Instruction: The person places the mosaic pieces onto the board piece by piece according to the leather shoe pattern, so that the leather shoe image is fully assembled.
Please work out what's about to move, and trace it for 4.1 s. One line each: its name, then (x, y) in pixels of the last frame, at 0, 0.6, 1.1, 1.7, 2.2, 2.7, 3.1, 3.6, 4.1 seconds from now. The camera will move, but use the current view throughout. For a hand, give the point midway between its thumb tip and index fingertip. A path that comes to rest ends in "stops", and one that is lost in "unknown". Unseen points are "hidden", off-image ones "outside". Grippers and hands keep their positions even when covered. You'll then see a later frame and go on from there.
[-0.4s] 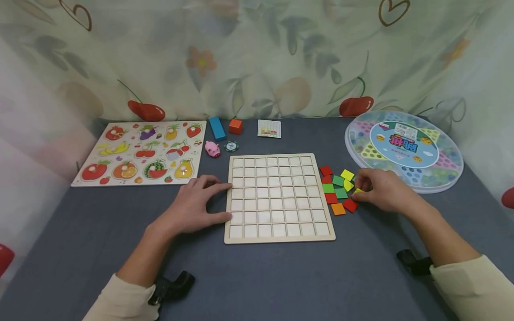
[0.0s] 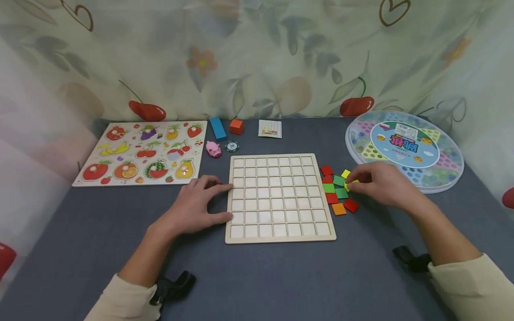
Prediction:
yellow quarter-circle tile: (350, 185) (304, 184) (266, 186) (249, 191) stops
right hand: (343, 185) (299, 182) (267, 184) (250, 189) (251, 190) (253, 189) (280, 182) (324, 174) (343, 174)

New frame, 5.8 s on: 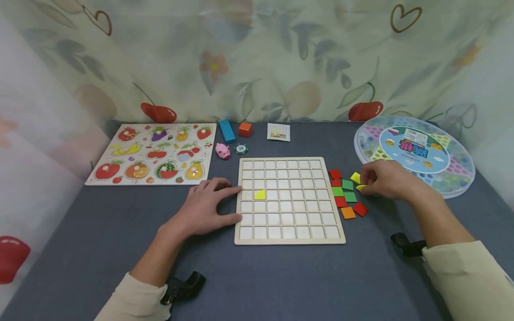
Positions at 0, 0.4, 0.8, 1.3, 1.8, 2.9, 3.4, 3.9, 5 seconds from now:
yellow quarter-circle tile: (361, 187) (334, 177) (299, 185) (285, 193) stops
yellow square tile: (356, 177) (356, 177) (356, 177) (356, 177) (356, 177) hidden (356, 177) (341, 171) (274, 204)
right hand: (356, 188) (329, 177) (298, 184) (284, 190) (282, 191) (337, 173) (352, 177) (336, 169) (275, 197)

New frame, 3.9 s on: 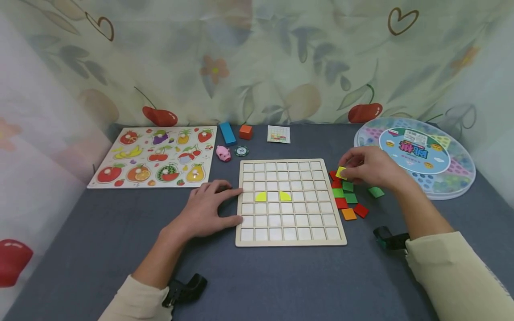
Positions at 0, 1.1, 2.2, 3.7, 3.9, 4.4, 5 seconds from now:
yellow square tile: (341, 172) (274, 205) stops
orange square tile: (349, 214) hidden hidden (350, 213) (344, 210) (309, 198) (271, 206)
right hand: (336, 171) (275, 199) (274, 205) (340, 213) (339, 207) (307, 196) (269, 201)

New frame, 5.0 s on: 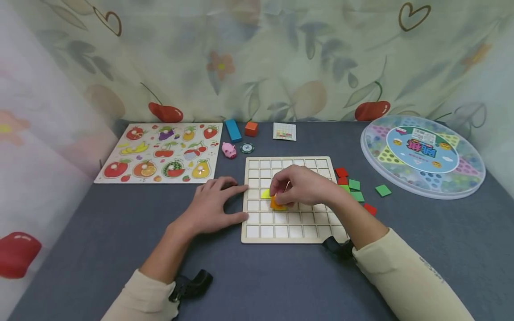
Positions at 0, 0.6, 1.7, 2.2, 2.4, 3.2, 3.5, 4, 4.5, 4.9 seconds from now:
orange square tile: (277, 203) (267, 205) stops
green square tile: (357, 196) (357, 196) hidden hidden (356, 196) (357, 191) (351, 190) (312, 197) (276, 211) (266, 217)
right hand: (275, 198) (265, 201) (306, 192) (340, 193) (348, 194) (352, 188) (344, 187) (310, 193) (276, 206) (265, 212)

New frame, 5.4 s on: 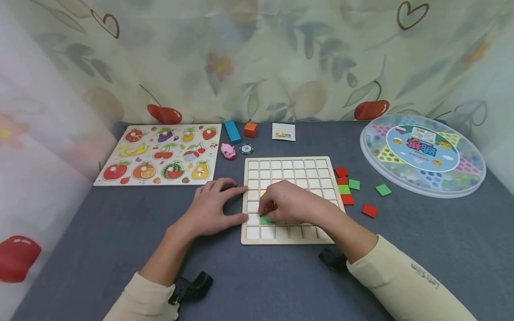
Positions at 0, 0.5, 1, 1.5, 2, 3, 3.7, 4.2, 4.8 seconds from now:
red square tile: (369, 210) (369, 210) (369, 210) (369, 209) (368, 209) (317, 199) (282, 217) stops
right hand: (264, 216) (270, 213) (305, 204) (347, 204) (360, 206) (313, 196) (280, 211) (277, 215) (298, 205)

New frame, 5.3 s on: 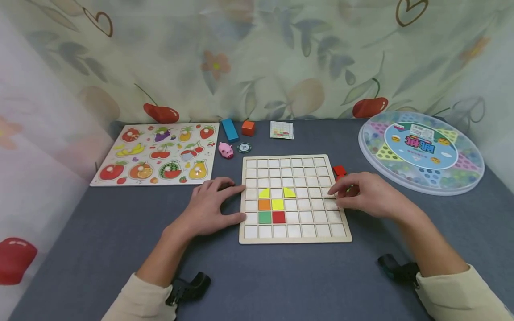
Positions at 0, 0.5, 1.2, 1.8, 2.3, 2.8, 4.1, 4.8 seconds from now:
red square tile: hidden (344, 200) (349, 207) (324, 201) (295, 216) stops
right hand: (329, 199) (339, 197) (342, 203) (318, 197) (292, 209) (290, 212) (328, 191) (338, 191)

